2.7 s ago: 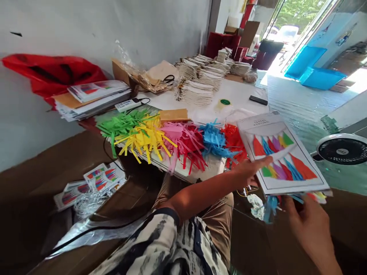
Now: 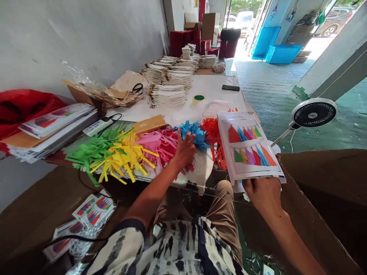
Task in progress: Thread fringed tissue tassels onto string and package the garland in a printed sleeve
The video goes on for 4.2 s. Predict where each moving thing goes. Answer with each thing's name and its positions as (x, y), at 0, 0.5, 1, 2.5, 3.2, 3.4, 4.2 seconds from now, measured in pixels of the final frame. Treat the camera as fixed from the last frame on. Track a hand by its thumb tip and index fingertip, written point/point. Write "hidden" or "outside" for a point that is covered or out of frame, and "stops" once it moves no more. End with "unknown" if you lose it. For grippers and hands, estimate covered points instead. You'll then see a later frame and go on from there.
printed white packaging sleeve: (249, 148) (220, 158) (221, 137) (214, 166) (224, 182) (220, 185) (215, 196)
left hand: (194, 150)/(196, 151) (190, 151)/(200, 140) (199, 147)/(211, 131) (212, 168)/(202, 172) (221, 194)/(211, 183) (217, 196)/(207, 189) (214, 191)/(209, 187)
right hand: (248, 174)/(244, 167) (222, 181)/(217, 174) (258, 171)/(286, 146) (219, 178)/(223, 168) (252, 166)/(249, 167) (264, 182)/(246, 183) (237, 183)/(249, 169)

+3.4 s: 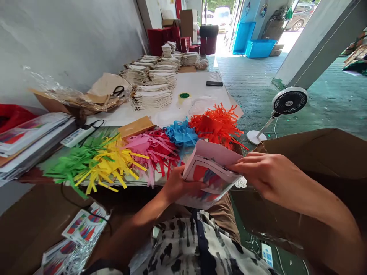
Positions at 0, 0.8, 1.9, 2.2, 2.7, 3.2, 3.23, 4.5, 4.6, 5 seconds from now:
printed white packaging sleeve: (209, 176) (206, 187) (209, 212) stops
left hand: (208, 187)/(199, 182) (205, 182)/(201, 180) (185, 191)/(189, 181) (182, 186)/(185, 185) (190, 182)/(190, 175) (196, 187)/(196, 185) (196, 188)/(196, 185) (202, 197)/(204, 189) (204, 199)/(203, 190) (205, 199)/(207, 192)
right hand: (246, 166)/(230, 170) (224, 172)/(234, 157) (230, 199)/(237, 186) (232, 199)/(232, 189) (233, 191)/(234, 184) (235, 188)/(236, 190) (236, 188)/(236, 190) (232, 190)/(231, 190) stops

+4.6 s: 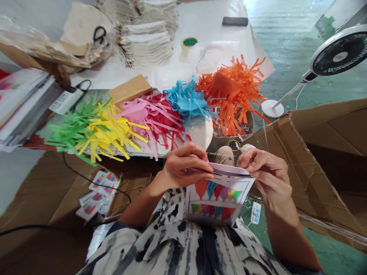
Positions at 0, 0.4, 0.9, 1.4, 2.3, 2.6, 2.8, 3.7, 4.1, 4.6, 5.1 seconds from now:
printed white packaging sleeve: (217, 195) (217, 195) (218, 195) (216, 193) (210, 194) (209, 195) (207, 195) (206, 193) (205, 195) (215, 212) (211, 194)
left hand: (213, 179)/(213, 170) (214, 179)/(219, 174) (214, 173)/(226, 171) (198, 163)/(206, 153) (198, 164)/(203, 160) (191, 168)/(200, 162) (191, 179)/(197, 168) (203, 169)/(210, 165) (204, 181)/(209, 176) unknown
right hand: (250, 172)/(250, 173) (248, 170)/(249, 171) (247, 168)/(242, 167) (236, 167)/(231, 166) (233, 166)/(228, 167) (232, 167)/(227, 169) (230, 168)/(223, 172) (223, 170)/(216, 167) (223, 178)/(213, 169) (248, 235)/(228, 215) (239, 223)/(225, 216)

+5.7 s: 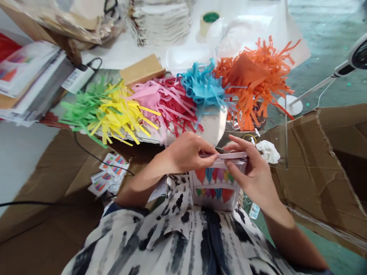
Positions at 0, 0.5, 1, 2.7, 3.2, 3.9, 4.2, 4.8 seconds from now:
printed white packaging sleeve: (216, 182) (211, 182) (213, 180) hidden (253, 229) (228, 171) (225, 185) (228, 187)
left hand: (215, 158)/(218, 160) (218, 149)/(209, 156) (209, 151)/(208, 155) unknown
right hand: (227, 161)/(230, 137) (233, 160)/(229, 145) (233, 157)/(230, 154) unknown

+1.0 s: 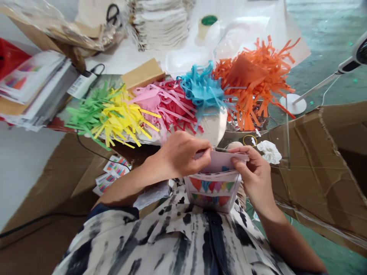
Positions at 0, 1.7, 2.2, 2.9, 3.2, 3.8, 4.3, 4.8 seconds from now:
printed white packaging sleeve: (213, 181) hidden (252, 231) (227, 172) (225, 186) (228, 188) (226, 189) (226, 190)

